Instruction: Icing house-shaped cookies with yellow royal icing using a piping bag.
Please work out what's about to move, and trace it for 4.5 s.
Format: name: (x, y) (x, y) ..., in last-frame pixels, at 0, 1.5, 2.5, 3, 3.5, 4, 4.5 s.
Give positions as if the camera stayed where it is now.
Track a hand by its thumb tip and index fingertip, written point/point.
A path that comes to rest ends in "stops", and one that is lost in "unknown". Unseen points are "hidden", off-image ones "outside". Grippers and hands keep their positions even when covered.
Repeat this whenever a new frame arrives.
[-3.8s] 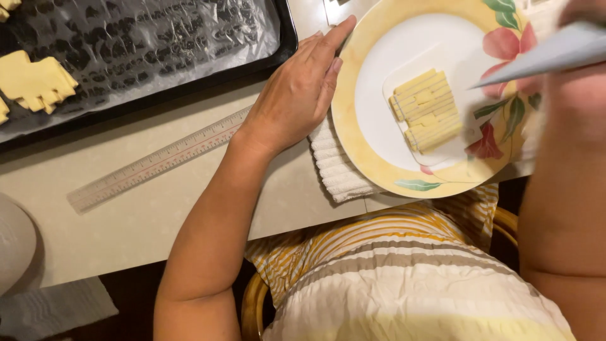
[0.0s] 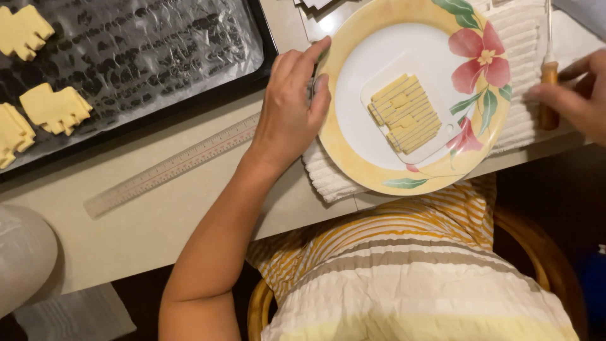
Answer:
floral plate with yellow rim: (413, 93) (389, 93) (409, 91) stops
striped house-shaped cookie: (404, 115) (405, 104) (420, 100) (423, 99) (407, 97) (394, 99) (396, 99)
small white plastic board: (409, 110) (395, 105) (417, 98) (421, 95) (411, 92) (398, 93) (400, 94)
wooden-handled scribe needle: (549, 68) (445, 11) (545, 94) (587, 129) (558, 117) (520, 101) (517, 104)
left hand: (325, 79)/(324, 37) (383, 214)/(372, 186) (409, 160)/(384, 73) (399, 145)/(445, 6) (402, 142)/outside (398, 143)/(368, 9) (401, 144)/(372, 10)
right hand: (537, 94)/(566, 89) outside unknown

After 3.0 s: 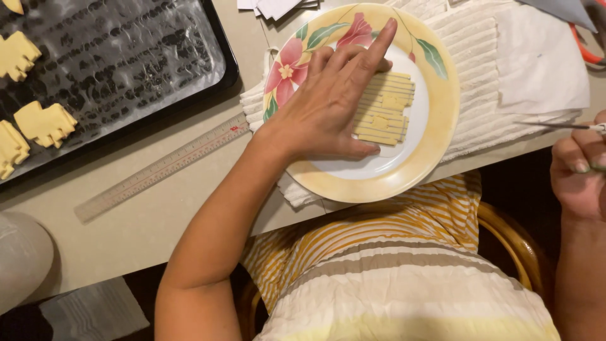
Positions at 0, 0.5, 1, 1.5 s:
striped house-shaped cookie: (383, 108) (355, 111) (346, 112) (348, 112)
small white plastic board: (381, 104) (359, 106) (349, 106) (351, 107)
wooden-handled scribe needle: (576, 126) (539, 116) (491, 104) (489, 106)
left hand: (369, 151)/(388, 22) (364, 150)/(319, 26) (361, 152)/(301, 34) (363, 153)/(305, 35)

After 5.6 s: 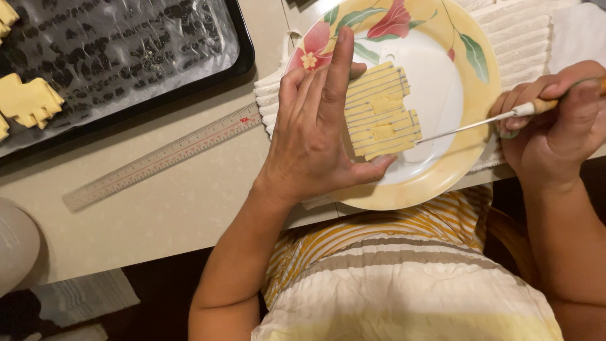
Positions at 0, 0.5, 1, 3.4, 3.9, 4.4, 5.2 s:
striped house-shaped cookie: (380, 112) (386, 114) (385, 114) (392, 114) (386, 119) (388, 121) (391, 123)
small white plastic board: (383, 106) (391, 108) (389, 107) (396, 107) (389, 112) (391, 113) (394, 114)
left hand: (393, 156)/(343, 25) (394, 158)/(349, 36) (391, 156)/(359, 29) (395, 159)/(370, 28) (389, 162)/(365, 43) (392, 164)/(371, 37) (393, 169)/(374, 40)

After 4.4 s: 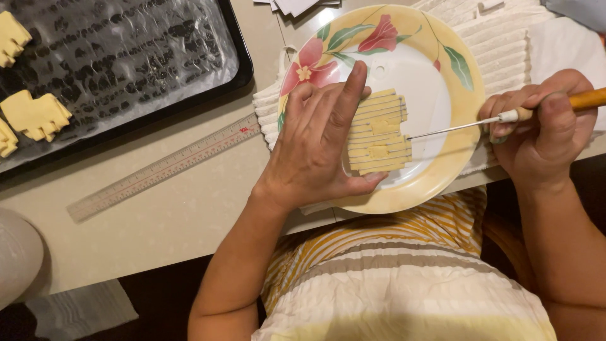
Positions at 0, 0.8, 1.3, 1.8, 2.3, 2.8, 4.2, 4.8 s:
wooden-handled scribe needle: (509, 116) (510, 115) (538, 118) (570, 122) (508, 107) (506, 108) hidden (537, 109)
left hand: (383, 173)/(357, 57) (384, 178)/(361, 60) (385, 177)/(364, 64) (380, 175)/(364, 60) (380, 180)/(356, 61) (382, 182)/(355, 61) (382, 185)/(358, 77) (386, 181)/(365, 74)

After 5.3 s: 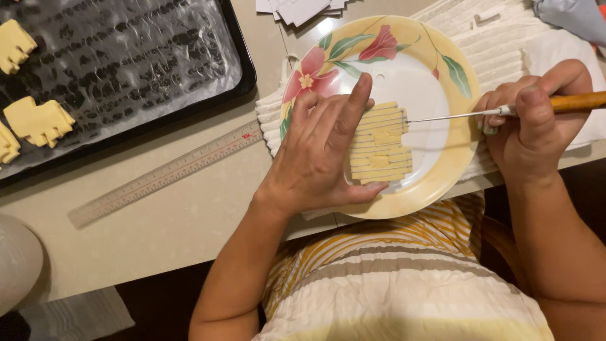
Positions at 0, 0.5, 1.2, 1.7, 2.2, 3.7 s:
wooden-handled scribe needle: (508, 111) (505, 111) (506, 110) (527, 126) (547, 140) (506, 114)
left hand: (382, 186)/(364, 69) (384, 187)/(364, 76) (386, 187)/(364, 75) (385, 188)/(365, 72) (386, 185)/(373, 76) (389, 190)/(374, 82)

